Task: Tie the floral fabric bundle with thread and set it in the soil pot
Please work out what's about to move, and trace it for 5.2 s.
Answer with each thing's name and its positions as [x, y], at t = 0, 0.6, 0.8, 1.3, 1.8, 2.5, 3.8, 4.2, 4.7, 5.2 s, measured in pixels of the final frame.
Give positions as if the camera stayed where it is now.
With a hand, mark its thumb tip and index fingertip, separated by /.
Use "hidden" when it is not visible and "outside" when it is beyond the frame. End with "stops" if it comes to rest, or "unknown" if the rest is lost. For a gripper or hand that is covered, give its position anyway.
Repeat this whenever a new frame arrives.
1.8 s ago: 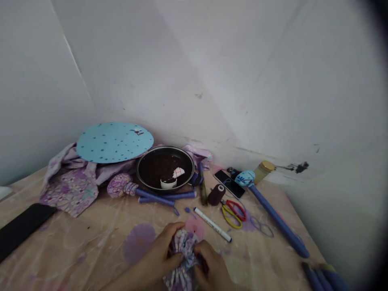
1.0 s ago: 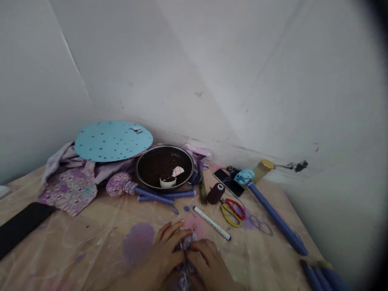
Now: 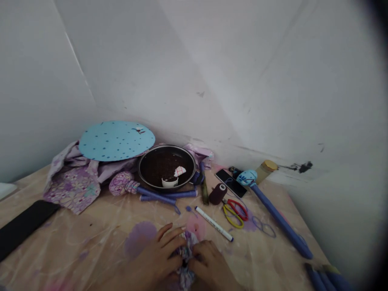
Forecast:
gathered floral fabric bundle: [187, 260] [187, 251] [187, 253] [184, 254] [186, 257] [185, 255] [190, 254] [190, 255] [191, 263] [194, 248]
left hand: [181, 268]/[183, 264] [181, 263]/[185, 255] [178, 264]/[189, 252] [175, 250]/[189, 229] [188, 256]/[196, 238] [180, 242]/[192, 236] [186, 258]/[196, 242] [175, 257]/[190, 241] [184, 243]/[194, 234] [181, 253]/[197, 235]
right hand: [189, 262]/[189, 266] [197, 253]/[191, 250] [202, 258]/[194, 247] [204, 244]/[193, 238] [205, 242]/[200, 244] [202, 249]/[195, 246] [214, 242]/[213, 245] [214, 241]/[212, 245] [219, 234]/[220, 239] [219, 238]/[218, 243]

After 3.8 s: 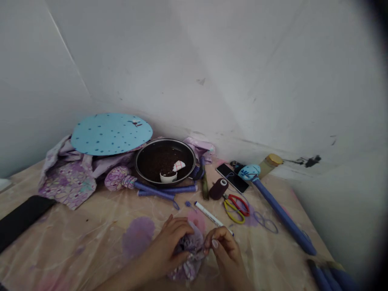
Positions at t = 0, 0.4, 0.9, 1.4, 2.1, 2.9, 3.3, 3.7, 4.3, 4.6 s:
gathered floral fabric bundle: [189, 252] [188, 253] [189, 261] [193, 246] [184, 264] [190, 248] [190, 241] [192, 250] [189, 254] [188, 255]
left hand: [184, 255]/[195, 239] [173, 254]/[189, 237] [183, 240]/[193, 231] [180, 250]/[196, 232] [184, 248]/[199, 242] [180, 253]/[192, 247] [181, 243]/[190, 215] [184, 255]/[196, 224] [184, 237]/[189, 222] [193, 245]/[194, 232]
right hand: [214, 240]/[213, 243] [213, 239]/[212, 243] [220, 231]/[220, 237] [219, 236]/[218, 241] [196, 258]/[193, 241] [199, 253]/[197, 248] [211, 239]/[206, 233] [204, 246]/[198, 233] [204, 244]/[202, 237] [203, 247]/[202, 235]

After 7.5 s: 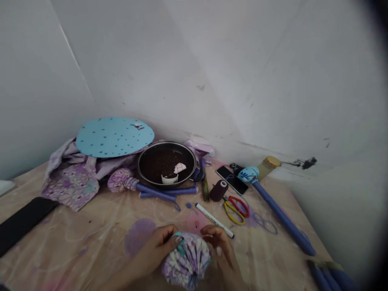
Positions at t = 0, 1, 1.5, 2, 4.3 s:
gathered floral fabric bundle: [187, 260] [194, 244] [191, 240] [191, 252] [182, 232]
left hand: [185, 237]/[178, 247] [185, 230]/[186, 232] [177, 226]/[179, 227] [187, 257]/[190, 214] [165, 251]/[175, 245]
right hand: [215, 249]/[207, 239] [220, 234]/[204, 232] [206, 243]/[200, 227] [201, 251]/[195, 245] [193, 242]/[188, 246]

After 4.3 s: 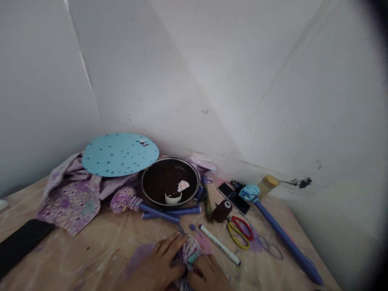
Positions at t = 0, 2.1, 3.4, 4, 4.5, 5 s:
gathered floral fabric bundle: [188, 260] [180, 265] [182, 272] stops
blue stick with pink floral head: [142, 207] [142, 207] [211, 197] [242, 204] [229, 199] [226, 200]
short blue tube: [176, 213] [176, 213] [173, 214] [186, 208] [210, 199] [219, 199]
left hand: [171, 283]/[183, 277] [167, 283]/[176, 265] [159, 222]/[169, 214] [180, 225]/[182, 214] [213, 197]/[214, 195] unknown
right hand: [199, 272]/[195, 277] [182, 194]/[184, 197] [225, 237]/[221, 225] [252, 231]/[249, 228] [235, 220]/[233, 217] [231, 217]/[228, 214]

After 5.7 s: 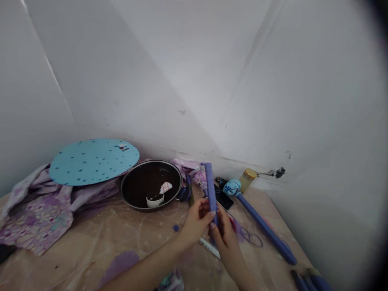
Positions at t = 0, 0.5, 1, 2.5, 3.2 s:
short blue tube: [212, 195] [219, 199] [219, 204] stops
left hand: [218, 213]/[213, 203] [187, 231]/[188, 229] [153, 226]/[149, 222] [132, 214]/[130, 210] [132, 209]/[131, 201]
right hand: [214, 222]/[215, 204] [221, 212]/[221, 204] [224, 209]/[221, 204] [180, 209]/[181, 209] [177, 203]/[179, 201]

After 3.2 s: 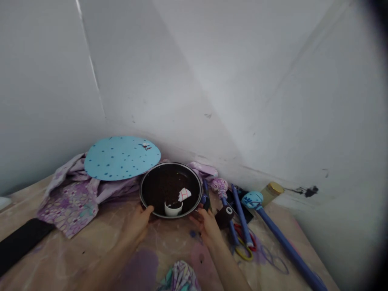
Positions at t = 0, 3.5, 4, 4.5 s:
gathered floral fabric bundle: [180, 278] hidden [188, 284] [178, 283]
round pot of soil: [171, 190] [172, 205] stops
loose purple floral cloth: [76, 197] [92, 182] stops
light blue dotted disc: [122, 158] [122, 147] stops
left hand: [154, 207]/[153, 199] [124, 169]/[116, 158] outside unknown

